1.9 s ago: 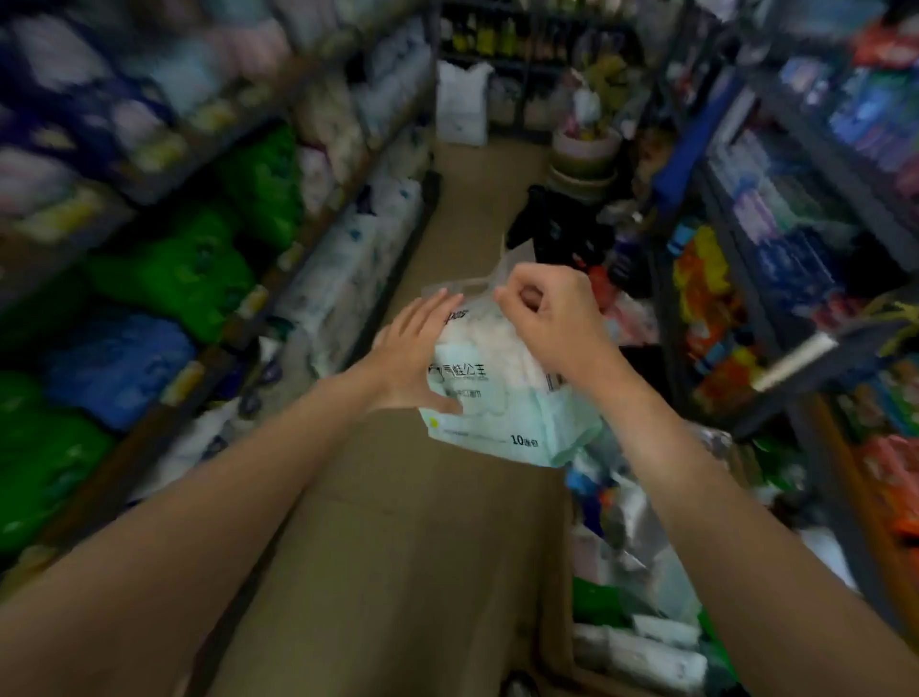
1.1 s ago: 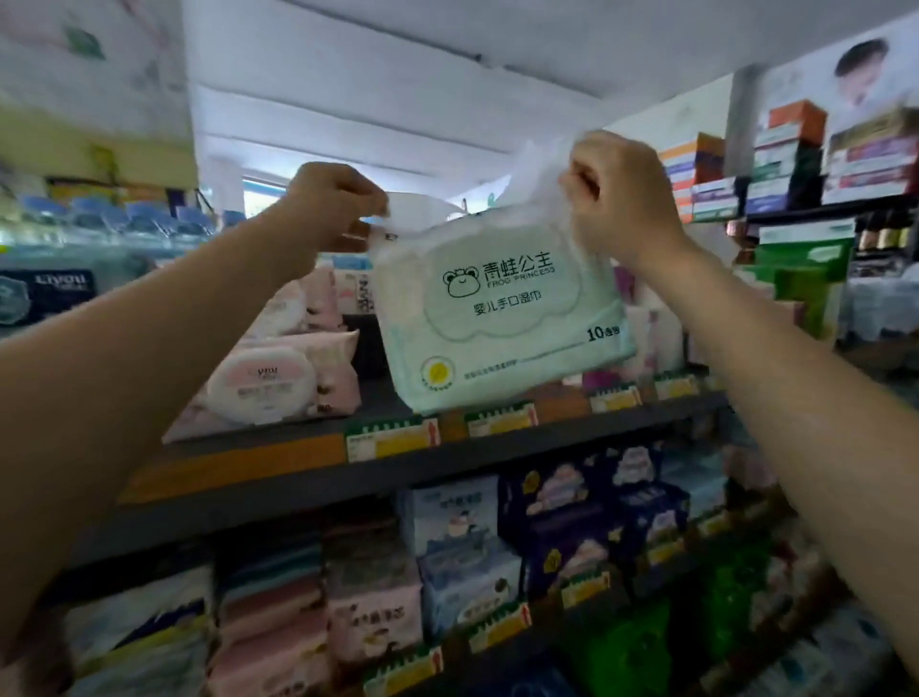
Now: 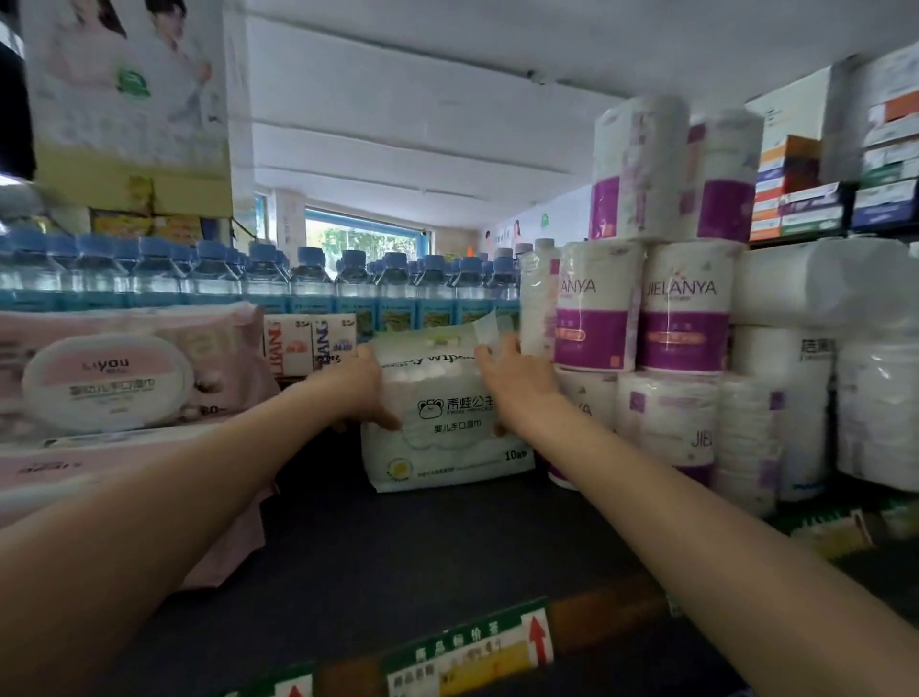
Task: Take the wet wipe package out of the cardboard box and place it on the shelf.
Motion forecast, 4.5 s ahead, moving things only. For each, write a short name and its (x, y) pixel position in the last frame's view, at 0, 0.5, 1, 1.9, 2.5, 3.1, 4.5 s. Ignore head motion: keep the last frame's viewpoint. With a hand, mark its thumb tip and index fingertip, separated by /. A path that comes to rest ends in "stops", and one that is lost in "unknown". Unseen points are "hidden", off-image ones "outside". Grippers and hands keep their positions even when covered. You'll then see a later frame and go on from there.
pale green baby wipes multipack: (445, 414) (416, 423) stops
left hand: (399, 422)/(366, 365) (579, 469)/(581, 433) unknown
right hand: (506, 408)/(483, 346) (730, 536)/(740, 484) unknown

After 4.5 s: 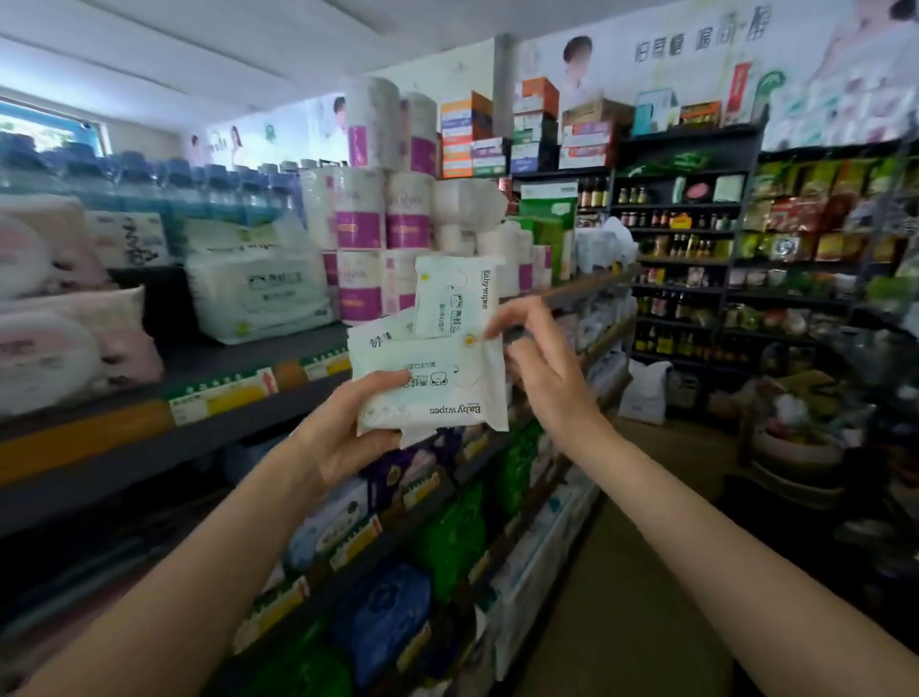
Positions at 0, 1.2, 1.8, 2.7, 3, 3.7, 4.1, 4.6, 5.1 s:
bunch of small white wipe packets: (434, 359) (347, 229) (338, 228) (308, 259) (323, 302) (335, 297) (324, 300) stops
left hand: (414, 379)/(426, 368) (269, 197)/(280, 194) (300, 254)/(311, 237) (263, 210)/(255, 225) (319, 312)/(303, 294) (324, 266)/(301, 241) (542, 405)/(536, 388) outside outside
right hand: (497, 337)/(488, 330) (365, 211)/(351, 211) (378, 207)/(341, 200) (301, 242)/(297, 231) (322, 294)/(304, 238) (351, 291)/(339, 247) (555, 449)/(550, 435) outside outside

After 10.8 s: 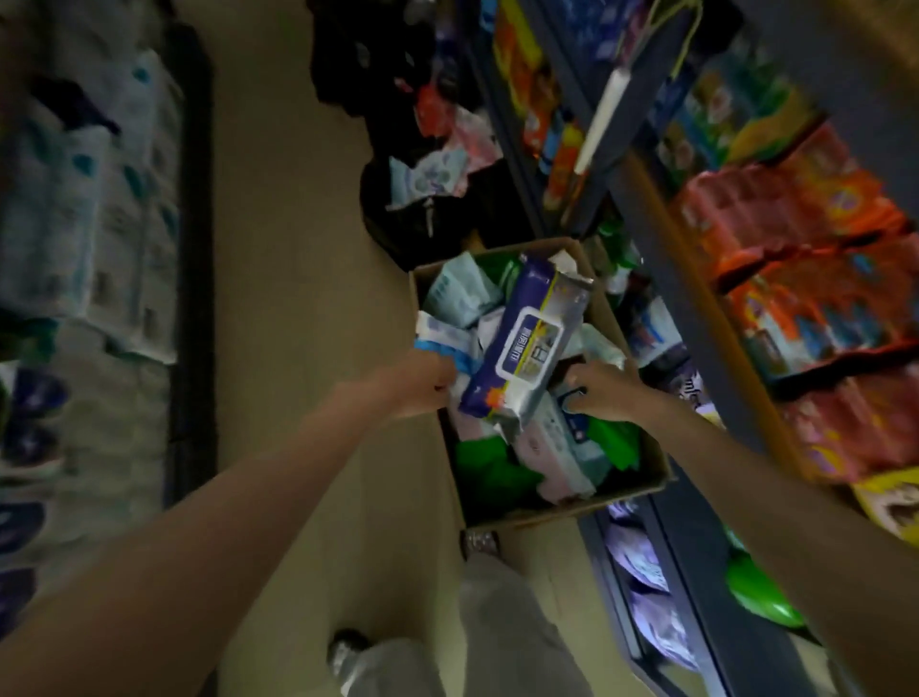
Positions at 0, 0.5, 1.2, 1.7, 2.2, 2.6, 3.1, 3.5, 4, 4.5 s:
green wipes pouch: (617, 440) (610, 424) (537, 364) (422, 448) (144, 450) hidden hidden hidden hidden hidden
green wipes pouch: (500, 481) (500, 481) (500, 481) (496, 486) (253, 402) hidden hidden hidden hidden hidden
left hand: (451, 388)/(443, 384) (518, 402)/(517, 396) (510, 376)/(510, 370) (411, 438)/(406, 424) (117, 436)/(139, 399) unknown
right hand: (571, 406)/(579, 396) (615, 436)/(589, 418) (573, 308)/(587, 322) (508, 486)/(514, 489) (187, 329)/(189, 329) unknown

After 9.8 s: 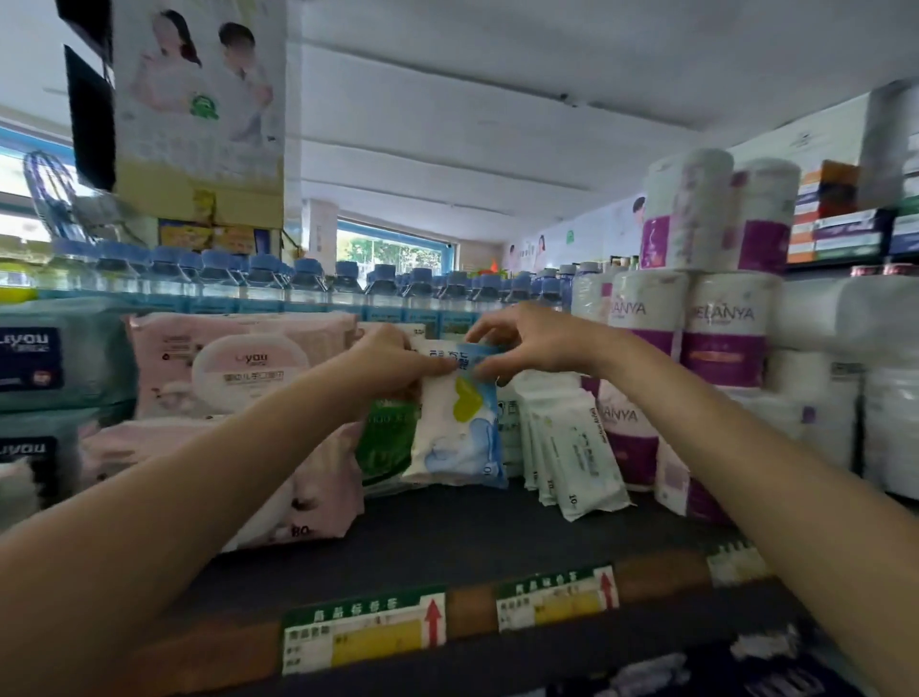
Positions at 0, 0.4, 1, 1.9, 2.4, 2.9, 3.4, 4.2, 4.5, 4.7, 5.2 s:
small blue and white wipes packet: (457, 414) (491, 490) stops
purple and silver kitchen wipes pack: hidden hidden hidden hidden hidden hidden hidden outside outside (78, 146) (135, 181)
left hand: (457, 363)/(434, 375) (449, 406)/(445, 381) (683, 563)/(697, 542) unknown
right hand: (468, 363)/(464, 355) (504, 385)/(498, 387) (739, 610)/(727, 600) unknown

